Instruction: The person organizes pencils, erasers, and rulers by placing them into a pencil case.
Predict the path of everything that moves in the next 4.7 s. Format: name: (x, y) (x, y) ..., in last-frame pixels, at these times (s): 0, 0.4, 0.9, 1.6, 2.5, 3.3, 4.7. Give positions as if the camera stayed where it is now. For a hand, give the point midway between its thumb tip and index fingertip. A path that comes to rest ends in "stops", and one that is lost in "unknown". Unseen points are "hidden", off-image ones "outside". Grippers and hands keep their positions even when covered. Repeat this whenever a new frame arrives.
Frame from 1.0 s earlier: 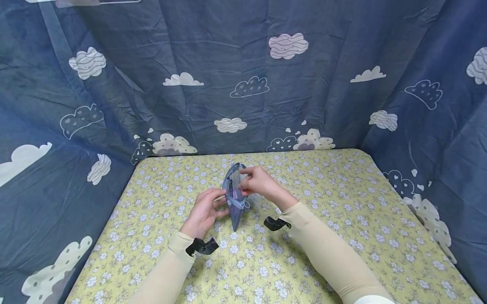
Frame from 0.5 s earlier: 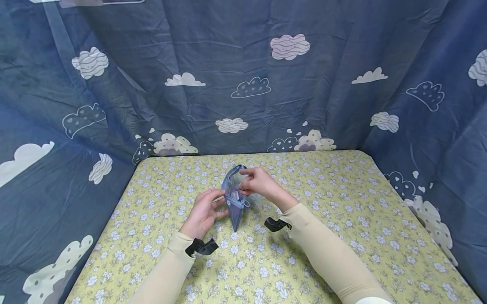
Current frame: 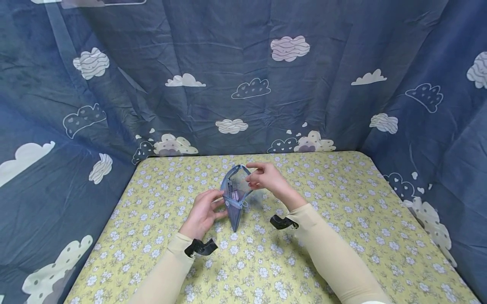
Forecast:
right hand: (254, 171) (264, 168) (268, 179) (267, 188) (264, 194) (264, 192) (271, 185)

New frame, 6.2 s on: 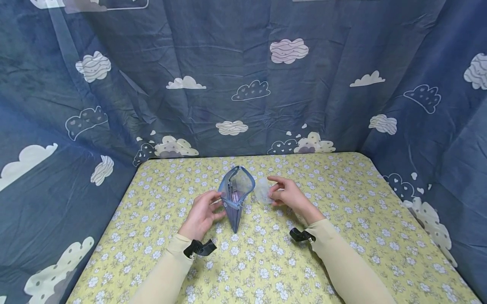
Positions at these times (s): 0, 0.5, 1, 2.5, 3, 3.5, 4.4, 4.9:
clear plastic protractor: (264, 192) (266, 188) (267, 185) (258, 178) (250, 179) (246, 181) (240, 193) (240, 195)
right hand: (275, 185) (277, 181) (279, 176) (269, 169) (262, 169) (258, 170) stops

